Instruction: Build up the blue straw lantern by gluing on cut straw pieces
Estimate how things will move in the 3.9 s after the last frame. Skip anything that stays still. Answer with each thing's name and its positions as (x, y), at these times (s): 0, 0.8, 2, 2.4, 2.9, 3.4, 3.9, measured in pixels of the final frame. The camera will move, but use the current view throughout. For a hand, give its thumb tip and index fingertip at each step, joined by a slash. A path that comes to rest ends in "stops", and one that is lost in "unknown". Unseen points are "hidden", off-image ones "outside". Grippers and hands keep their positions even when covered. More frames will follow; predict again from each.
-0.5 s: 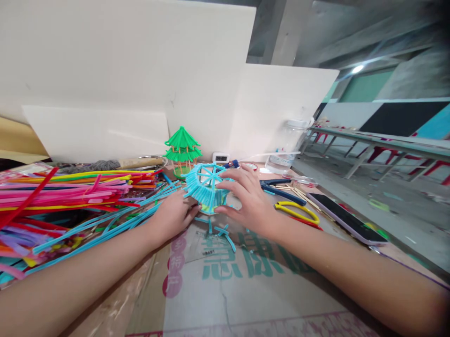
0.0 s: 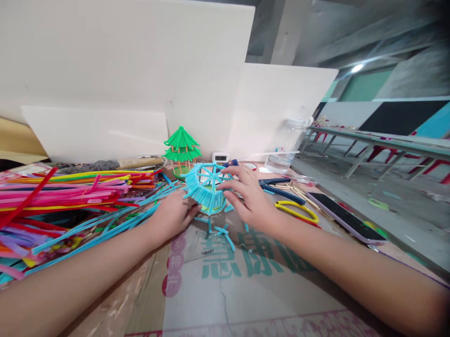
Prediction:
short blue straw piece: hidden hidden outside outside outside outside (290, 260)
left hand: (200, 207)/(200, 205) (200, 207)/(203, 202) (204, 226)/(186, 234) outside outside outside (283, 261)/(274, 258)
right hand: (225, 192)/(218, 190) (223, 194)/(219, 192) (236, 183)/(232, 183) (229, 190)/(228, 194) (232, 192)/(228, 194) (231, 193)/(226, 194) (232, 191)/(230, 193)

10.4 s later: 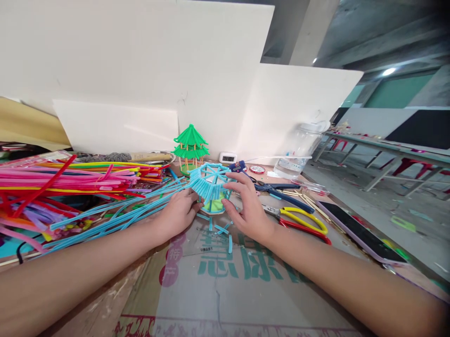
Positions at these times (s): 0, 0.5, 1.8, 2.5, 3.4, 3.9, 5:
left hand: (203, 203)/(201, 208) (203, 203)/(203, 206) (199, 201)/(196, 208) (199, 202)/(196, 208) (199, 201)/(196, 208) (200, 201)/(198, 205) (199, 201)/(204, 199)
right hand: (225, 201)/(223, 188) (223, 204)/(218, 190) (258, 189)/(258, 186) (223, 172)/(218, 172) (243, 172)/(239, 172) (233, 162)/(238, 170) (228, 170)/(230, 171)

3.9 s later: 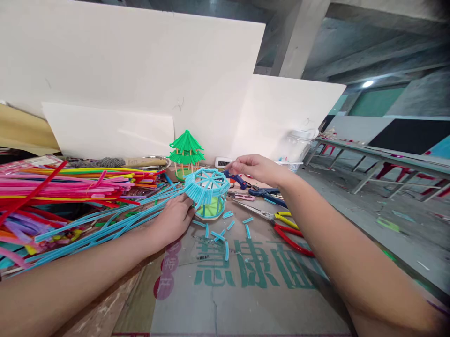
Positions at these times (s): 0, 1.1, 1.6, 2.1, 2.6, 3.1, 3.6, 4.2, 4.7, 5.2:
left hand: (196, 207)/(193, 211) (195, 208)/(199, 205) (196, 208)/(200, 207) (196, 210)/(200, 208) (196, 210)/(203, 205) (196, 210)/(201, 208) (196, 209)/(202, 206) (196, 209)/(199, 208) (196, 211)/(198, 209) (196, 210)/(196, 212)
right hand: (229, 168)/(233, 176) (223, 176)/(226, 177) (228, 148)/(230, 160) (225, 174)/(222, 176) (223, 161)/(224, 168) (239, 159)/(244, 163) (231, 174)/(232, 176) (226, 182)/(222, 179) (225, 177)/(222, 180) (228, 165)/(229, 166)

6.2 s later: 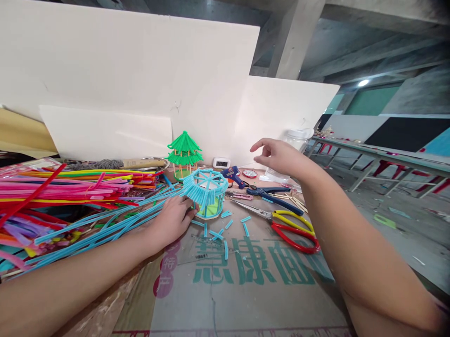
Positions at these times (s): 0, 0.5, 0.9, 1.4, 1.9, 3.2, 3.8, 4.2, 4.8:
dark blue hot glue gun: (233, 175) (233, 174) (233, 171) (240, 136) (245, 201) (241, 206) stops
left hand: (195, 210)/(192, 215) (195, 209)/(192, 214) (196, 209)/(193, 213) (195, 210)/(194, 212) (194, 207)/(195, 206) stops
right hand: (260, 161)/(252, 154) (237, 178)/(237, 174) (236, 181)/(235, 178) (233, 141)/(235, 137) (242, 206)/(240, 208) (234, 211)/(243, 211) (234, 211)/(238, 209) (234, 214)/(241, 214) (233, 216)/(244, 219)

